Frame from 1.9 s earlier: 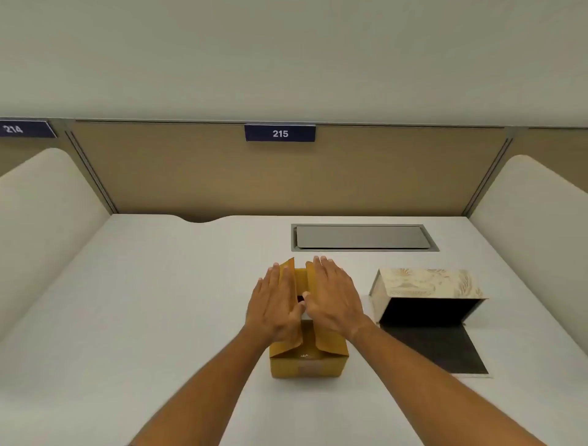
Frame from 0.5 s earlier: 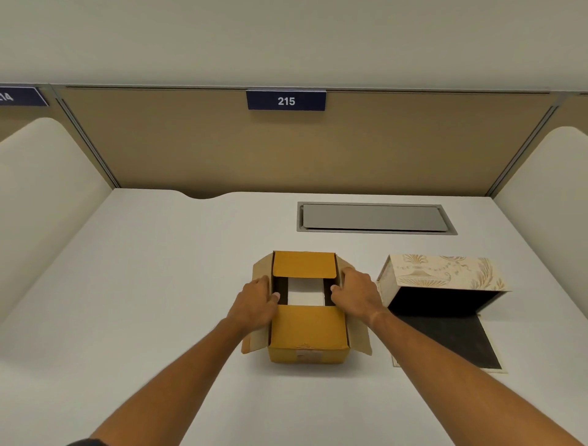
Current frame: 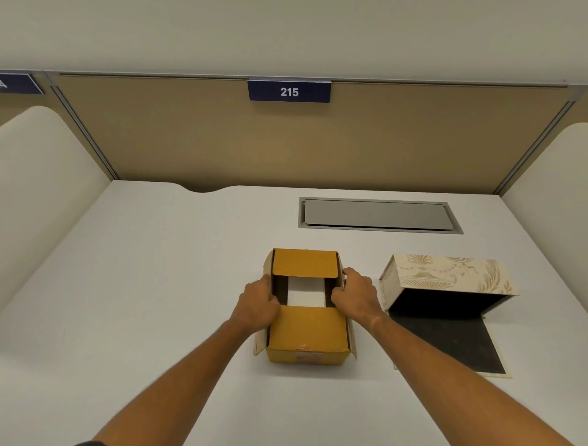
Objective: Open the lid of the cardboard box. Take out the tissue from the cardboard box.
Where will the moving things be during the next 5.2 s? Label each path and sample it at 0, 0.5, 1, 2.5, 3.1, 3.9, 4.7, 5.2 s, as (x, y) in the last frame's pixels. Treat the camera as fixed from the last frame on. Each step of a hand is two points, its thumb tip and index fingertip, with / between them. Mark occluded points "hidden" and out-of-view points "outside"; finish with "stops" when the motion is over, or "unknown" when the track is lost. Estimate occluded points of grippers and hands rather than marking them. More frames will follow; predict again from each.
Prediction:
stack of white tissues: (306, 293) (306, 293) (306, 293) (306, 293) (303, 300) (296, 297) (318, 287) (430, 334)
left hand: (272, 297)/(274, 291) (295, 298)/(293, 300) (297, 331)/(297, 336) (291, 301)/(277, 269) (282, 295)/(266, 262) (278, 291)/(266, 263) (297, 252)/(308, 266) (340, 271)/(374, 296)
right hand: (335, 293)/(335, 278) (325, 272)/(319, 268) (325, 235)/(326, 230) (313, 274)/(315, 256) (295, 274)/(313, 278) (291, 270)/(302, 275) (332, 229)/(329, 229) (425, 253)/(420, 258)

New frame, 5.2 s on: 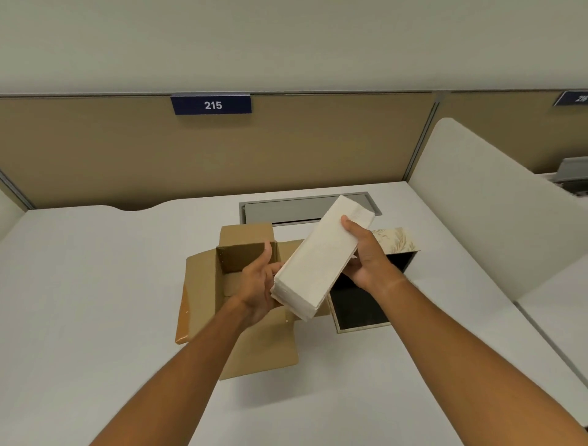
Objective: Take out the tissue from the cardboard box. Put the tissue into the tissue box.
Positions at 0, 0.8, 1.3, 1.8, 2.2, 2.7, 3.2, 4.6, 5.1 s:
stack of white tissues: (322, 257) (410, 282) (397, 299) (380, 287) (378, 287) (377, 287) (375, 287) (374, 288) (380, 286)
left hand: (269, 245)/(304, 265) (371, 271)/(359, 274) (357, 284)/(359, 293) (341, 275)/(339, 283) (332, 280)/(334, 284) (333, 280)/(334, 283) (333, 281)/(333, 283) (335, 279)/(337, 284) (344, 269)/(325, 271)
right hand: (337, 221)/(338, 228) (443, 279)/(426, 276) (422, 289)/(413, 294) (401, 275)/(399, 279) (399, 277)/(407, 279) (399, 278)/(407, 279) (399, 278)/(406, 280) (398, 277)/(402, 279) (410, 263)/(413, 266)

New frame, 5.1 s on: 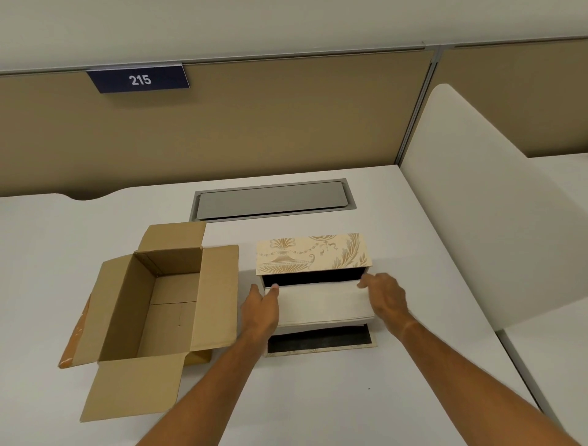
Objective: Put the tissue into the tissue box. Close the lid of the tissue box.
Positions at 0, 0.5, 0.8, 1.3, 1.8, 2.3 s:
cream patterned tissue box: (313, 267) (312, 265) (312, 264) (313, 276) (317, 300) (318, 314)
left hand: (272, 285)/(258, 283) (258, 253)/(263, 252) (259, 254)/(258, 251) (261, 273)/(257, 266) (260, 318)/(267, 300) (272, 352)/(269, 338)
right hand: (359, 279)/(369, 280) (358, 243)/(363, 249) (360, 246)/(360, 247) (366, 263)/(368, 261) (372, 302)/(369, 291) (376, 339)/(370, 328)

